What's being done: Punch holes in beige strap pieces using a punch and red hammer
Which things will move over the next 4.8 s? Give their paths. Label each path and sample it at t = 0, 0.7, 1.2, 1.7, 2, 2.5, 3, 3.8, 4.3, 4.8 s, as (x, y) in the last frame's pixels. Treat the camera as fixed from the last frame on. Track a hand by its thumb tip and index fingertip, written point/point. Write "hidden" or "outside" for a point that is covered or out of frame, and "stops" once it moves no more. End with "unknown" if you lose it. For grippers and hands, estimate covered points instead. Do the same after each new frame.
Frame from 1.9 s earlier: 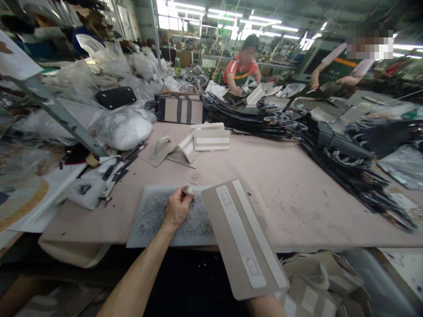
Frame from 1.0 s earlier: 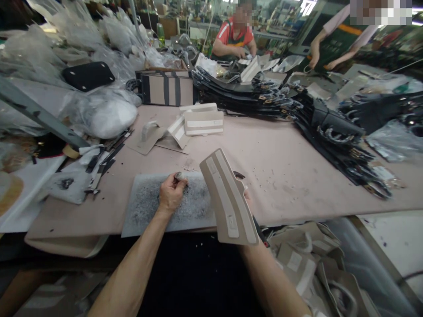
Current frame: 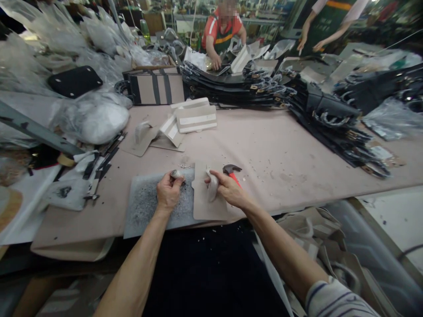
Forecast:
metal hole punch: (175, 175) (175, 175) (173, 176) (183, 168) (186, 170) (188, 172) (192, 172) stops
red and black claw hammer: (237, 182) (237, 182) (237, 182) (237, 182) (237, 182) (237, 182) (243, 190) (230, 177) (227, 182) (230, 178)
beige panel with strap handle: (210, 191) (220, 196) (203, 203) (199, 206) (197, 207) (201, 208) stops
left hand: (183, 177)/(180, 174) (181, 177)/(179, 174) (180, 177)/(177, 174) (190, 171)/(187, 167) (192, 173)/(190, 168) (192, 173)/(190, 170) (195, 176)/(196, 171) stops
right hand: (217, 188)/(207, 172) (222, 180)/(218, 168) (200, 195)/(199, 183) (195, 197)/(194, 188) (192, 198)/(194, 191) (212, 197)/(212, 190) (239, 197)/(242, 190) (228, 184)/(233, 190) stops

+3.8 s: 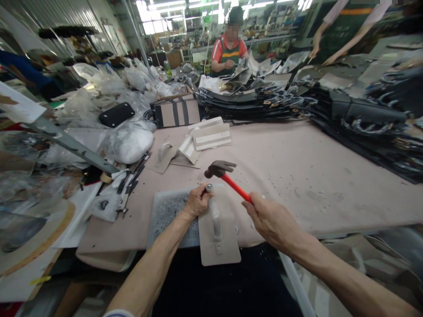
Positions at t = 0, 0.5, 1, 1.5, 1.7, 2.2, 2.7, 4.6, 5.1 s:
metal hole punch: (208, 189) (208, 190) (209, 189) (209, 191) (209, 191) (209, 191) (209, 192) (192, 187) (190, 188)
red and black claw hammer: (246, 196) (244, 201) (247, 197) (247, 201) (248, 197) (272, 164) (242, 202) hidden (256, 208)
left hand: (211, 194)/(212, 191) (210, 194)/(212, 192) (210, 194)/(213, 191) (211, 195)/(214, 190) (211, 195)/(213, 192) (211, 195)/(213, 191) (211, 195)/(213, 193) (197, 188)/(196, 188) (197, 189)/(196, 189)
right hand: (245, 203)/(251, 210) (243, 205)/(248, 210) (245, 203)/(250, 209) (247, 206)/(251, 212) (248, 204)/(252, 210) (262, 185)/(263, 194) (245, 207)/(249, 211) unknown

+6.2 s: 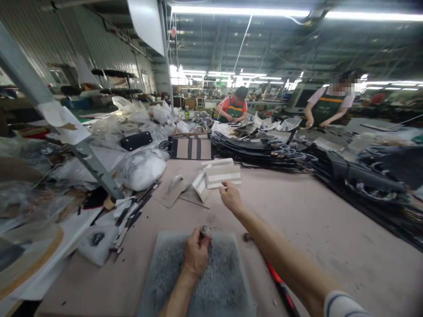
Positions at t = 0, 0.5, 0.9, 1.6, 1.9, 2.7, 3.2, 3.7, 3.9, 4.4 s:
metal hole punch: (206, 232) (207, 232) (207, 231) (214, 226) (222, 230) (226, 231) (227, 234) stops
red and black claw hammer: (273, 274) (273, 274) (273, 274) (273, 274) (273, 274) (273, 274) (272, 278) (280, 258) (274, 252) (268, 259)
beige panel with strap handle: (223, 176) (221, 179) (221, 181) (234, 281) (236, 286) (239, 286) (247, 293) stops
left hand: (210, 236)/(210, 234) (210, 233)/(210, 233) (212, 232)/(211, 234) (220, 230)/(218, 228) (228, 233)/(226, 230) (229, 236)/(230, 234) (230, 239)/(232, 237) (231, 240)/(234, 240) stops
right hand: (222, 188)/(221, 183) (235, 172)/(236, 175) (237, 178)/(235, 180) outside/(232, 314) outside/(232, 314) outside (281, 294)/(282, 289) (285, 265)/(288, 280) (283, 263)/(290, 273) (279, 262)/(285, 272)

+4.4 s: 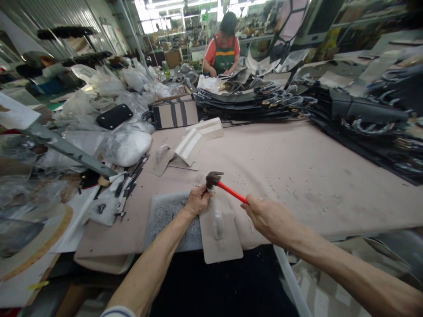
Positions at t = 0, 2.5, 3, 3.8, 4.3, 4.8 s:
metal hole punch: (209, 189) (190, 188) (191, 189) (179, 191) (195, 195) (196, 198)
red and black claw hammer: (243, 201) hidden hidden (249, 214) stops
beige panel with strap handle: (220, 226) hidden hidden (209, 237) (209, 234) (213, 238)
left hand: (211, 193)/(214, 193) (196, 190)/(195, 188) (195, 191)/(194, 189) (184, 190)/(184, 189) (201, 198)/(200, 195) (201, 202)/(202, 199)

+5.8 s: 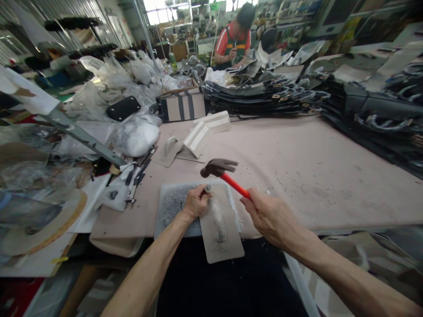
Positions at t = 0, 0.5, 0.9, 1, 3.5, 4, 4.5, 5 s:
metal hole punch: (208, 190) (208, 192) (209, 192) (208, 191) (195, 186) (192, 185) (192, 185) (187, 185)
red and black claw hammer: (246, 195) (241, 201) (255, 202) (250, 191) (257, 205) stops
beige panel with strap handle: (221, 225) (221, 225) (221, 225) (221, 225) hidden (226, 216) (231, 217) (219, 218)
left hand: (210, 195)/(212, 193) (210, 196)/(212, 196) (211, 195)/(213, 192) (211, 196)/(213, 193) (200, 187)/(199, 185) (199, 187)/(197, 186) (198, 187)/(197, 185) (194, 184)/(193, 183)
right hand: (242, 201)/(249, 207) (243, 205)/(248, 212) (251, 203)/(255, 205) (237, 207)/(240, 195) unknown

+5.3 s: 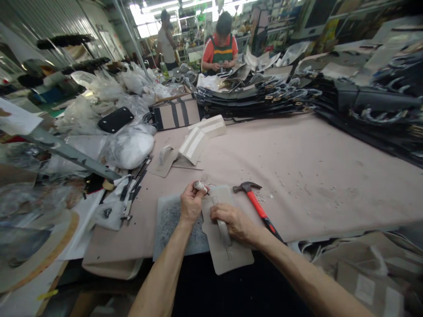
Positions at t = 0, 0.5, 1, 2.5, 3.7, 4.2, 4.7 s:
metal hole punch: (200, 187) (208, 191) (209, 192) (214, 194) (200, 191) hidden hidden
red and black claw hammer: (261, 212) (261, 212) (259, 208) (245, 204) (259, 215) hidden hidden
beige panel with strap handle: (225, 231) (224, 234) (224, 234) (224, 234) (230, 235) (50, 287) hidden
left hand: (206, 188)/(201, 184) (214, 193)/(209, 188) (214, 195)/(212, 190) (216, 199)/(217, 199) (207, 194)/(205, 191) unknown
right hand: (222, 220)/(213, 225) (224, 224)/(209, 220) (252, 223)/(246, 214) (248, 205)/(256, 212) (225, 223)/(222, 223) outside/(72, 306) unknown

